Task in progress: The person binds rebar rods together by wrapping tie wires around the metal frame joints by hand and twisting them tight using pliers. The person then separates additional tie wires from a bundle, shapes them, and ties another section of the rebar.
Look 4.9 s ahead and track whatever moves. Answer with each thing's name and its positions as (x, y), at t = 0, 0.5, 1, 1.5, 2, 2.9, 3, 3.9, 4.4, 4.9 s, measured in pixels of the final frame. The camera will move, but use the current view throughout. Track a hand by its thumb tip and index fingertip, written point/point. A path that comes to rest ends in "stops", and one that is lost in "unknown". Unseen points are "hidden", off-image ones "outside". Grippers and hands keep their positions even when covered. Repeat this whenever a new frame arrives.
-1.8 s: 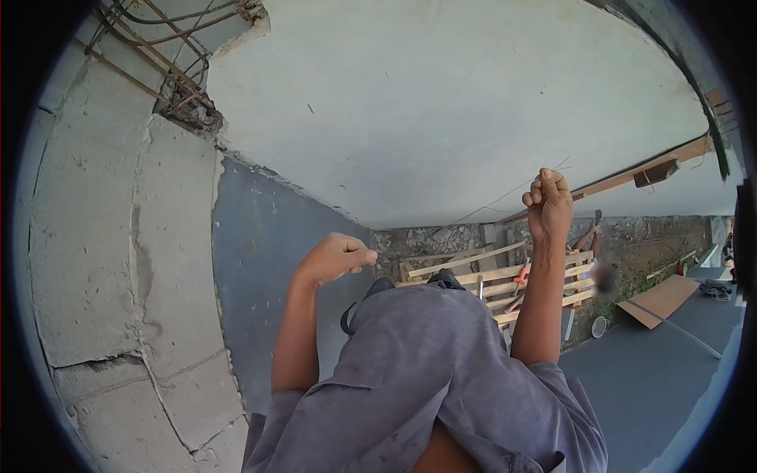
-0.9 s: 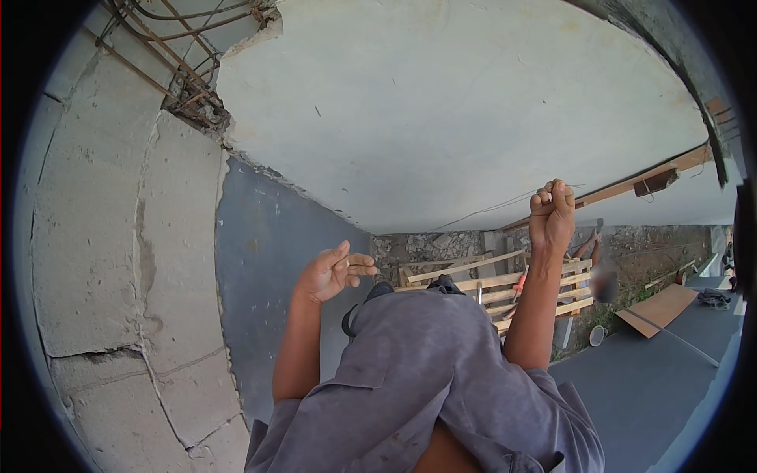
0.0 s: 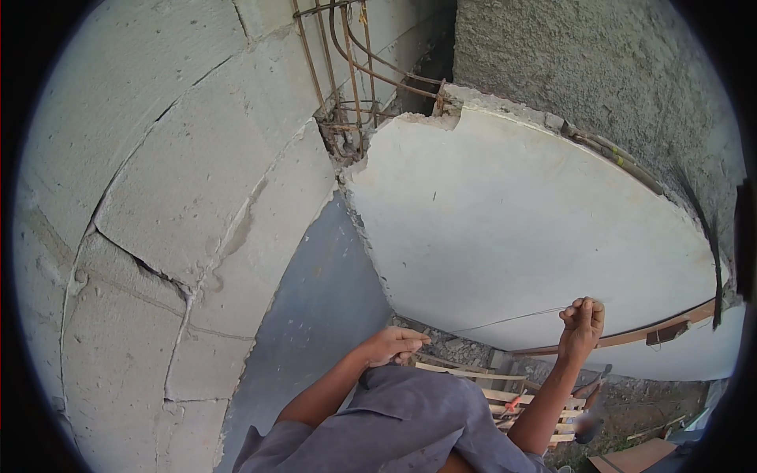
thin tie wire: (509, 319) (520, 314) (457, 272) (413, 277) (398, 270) (478, 284) (479, 289) (495, 319) (477, 303) (462, 340)
left hand: (419, 340)/(428, 344) (424, 350)/(426, 348) (455, 288)/(469, 293) (379, 212)/(395, 215) (339, 198)/(357, 192) (471, 298)/(481, 307) (474, 301)/(480, 315) (485, 324)/(490, 341) (457, 319)/(461, 334) (449, 345)/(454, 353)
right hand: (590, 302)/(586, 303) (600, 303)/(593, 303) (459, 308)/(456, 288) (468, 340)/(460, 327) (477, 346)/(469, 340) (486, 271)/(483, 262) (487, 278)/(481, 269) (519, 289)/(513, 285) (532, 293)/(553, 274) (493, 348)/(469, 334)

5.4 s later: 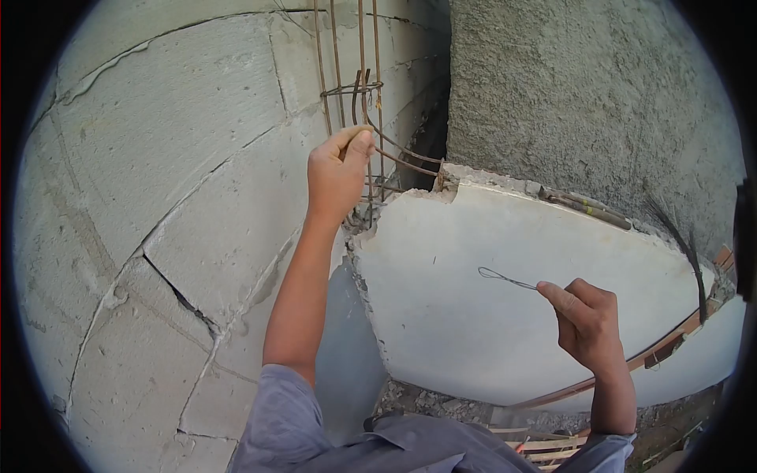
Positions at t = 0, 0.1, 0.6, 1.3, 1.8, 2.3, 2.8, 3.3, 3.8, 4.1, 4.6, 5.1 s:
thin tie wire: (517, 281) (524, 262) (535, 206) (396, 70) (377, 81) (374, 84) (367, 80) (367, 85) (370, 82) (375, 77) (371, 88) (372, 90)
left hand: (367, 134)/(371, 131) (346, 76)/(339, 74) (368, 80)/(363, 81) (370, 85)/(367, 83) (350, 67)/(354, 77) (355, 74)/(363, 77) (361, 77)/(363, 77) (366, 80)/(365, 78) (366, 80)/(366, 77) (367, 86)/(366, 82) (360, 91)/(363, 91) (360, 93)/(365, 94)
right hand: (558, 308)/(542, 284) (570, 290)/(553, 265) (577, 227)/(566, 206) (420, 74)/(409, 67) (390, 82)/(381, 79) (389, 87)/(374, 82) (369, 69)/(368, 77) (364, 71)/(367, 84) (372, 81)/(373, 64) (400, 78)/(392, 67) (363, 120)/(380, 83) (370, 115)/(380, 77)

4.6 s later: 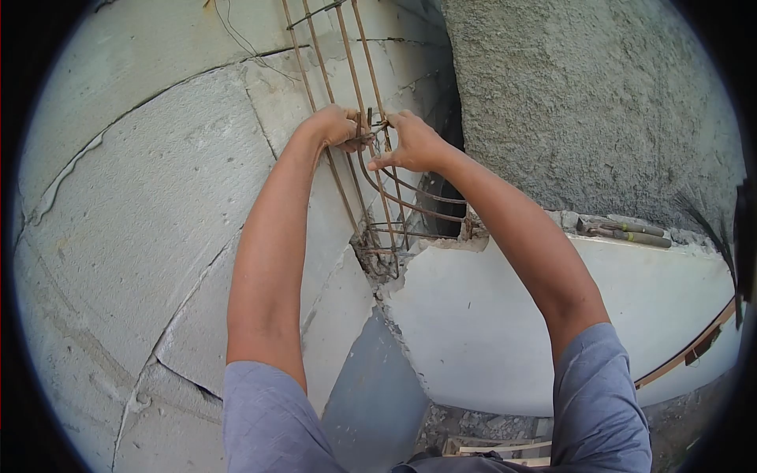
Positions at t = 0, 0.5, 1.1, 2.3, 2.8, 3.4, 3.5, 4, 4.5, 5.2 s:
thin tie wire: (376, 128) (377, 130) (382, 123) (389, 124) (383, 124) (386, 124) stops
metal pliers: (622, 231) (622, 231) (622, 231) (622, 231) (622, 231) (622, 231) (622, 231) (617, 232) (557, 133) (444, 116)
left hand: (364, 134)/(368, 133) (365, 136)/(370, 137) (375, 133)/(373, 124) (382, 133)/(381, 122) (382, 134)/(382, 123) (381, 131)/(382, 122) (379, 130)/(381, 121) (382, 137)/(382, 122) stops
right hand: (372, 169)/(384, 121) (379, 163)/(384, 114) (393, 133)/(393, 120) (409, 137)/(398, 122) (395, 128)/(390, 121) (387, 114)/(390, 125) (396, 127)/(404, 127) (632, 265)/(626, 226) (555, 153)/(549, 142) (461, 118)/(426, 91)

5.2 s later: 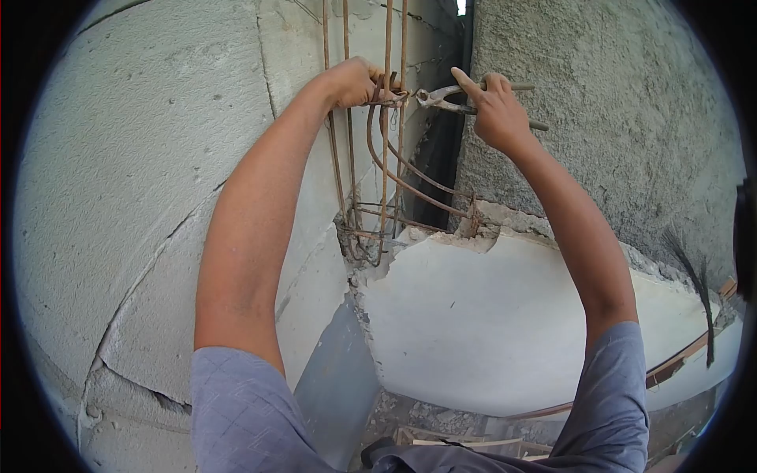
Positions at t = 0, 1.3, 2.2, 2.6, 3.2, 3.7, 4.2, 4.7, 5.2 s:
metal pliers: (467, 102) (463, 107) (466, 126) (466, 134) (457, 140) (464, 103) (457, 94) (458, 119) (462, 99)
right hand: (484, 108)/(454, 71) (484, 128)/(469, 93) (475, 150)/(466, 133) (468, 148)/(458, 140) (455, 182)/(453, 162) (482, 109)/(466, 80) (486, 103)/(465, 88) (461, 156)/(472, 147) (481, 110)/(469, 80)

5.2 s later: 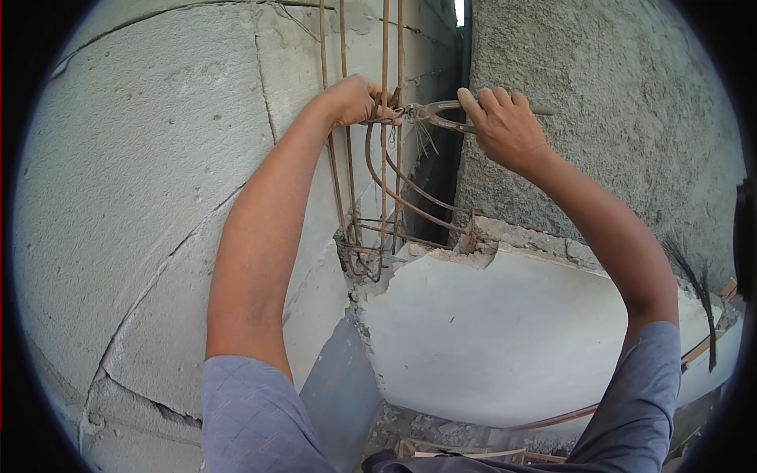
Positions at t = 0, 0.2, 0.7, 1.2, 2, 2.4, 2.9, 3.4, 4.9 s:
metal pliers: (459, 116) (458, 153) (456, 151) (458, 131) (455, 139) (459, 152) (458, 158) (470, 112) (470, 127)
right hand: (479, 126)/(466, 96) (450, 164)/(446, 175) (455, 189)/(455, 181) (473, 153)/(465, 134) (478, 163)/(471, 127) (463, 188)/(455, 171) (459, 201)/(468, 198) (517, 115)/(500, 86) (491, 152)/(488, 122)

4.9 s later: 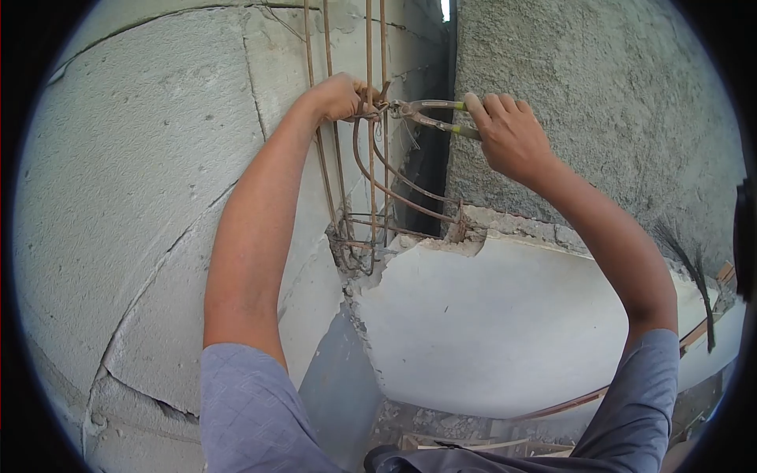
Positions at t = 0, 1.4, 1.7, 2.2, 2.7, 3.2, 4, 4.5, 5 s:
metal pliers: (454, 118) (522, 409) (507, 439) (501, 452) (539, 401) (608, 248) (615, 254) stops
short tie wire piece: hidden (517, 371) (455, 399) (449, 416) (413, 404) (423, 408) (477, 414) (441, 198) (375, 179)
left hand: (380, 120)/(379, 104) (514, 387)/(508, 386) (468, 406)/(474, 420) (466, 428)/(479, 434) (415, 409)/(420, 409) (424, 417)/(431, 417) (472, 418)/(470, 406) (370, 178)/(380, 178) (362, 188)/(366, 191)
right hand: (476, 141)/(472, 112) (535, 422)/(524, 409) (513, 454)/(502, 436) (515, 466)/(497, 453) (541, 429)/(524, 403) (621, 265)/(616, 235) (491, 415)/(485, 411) (475, 208)/(470, 201) (392, 178)/(394, 180)

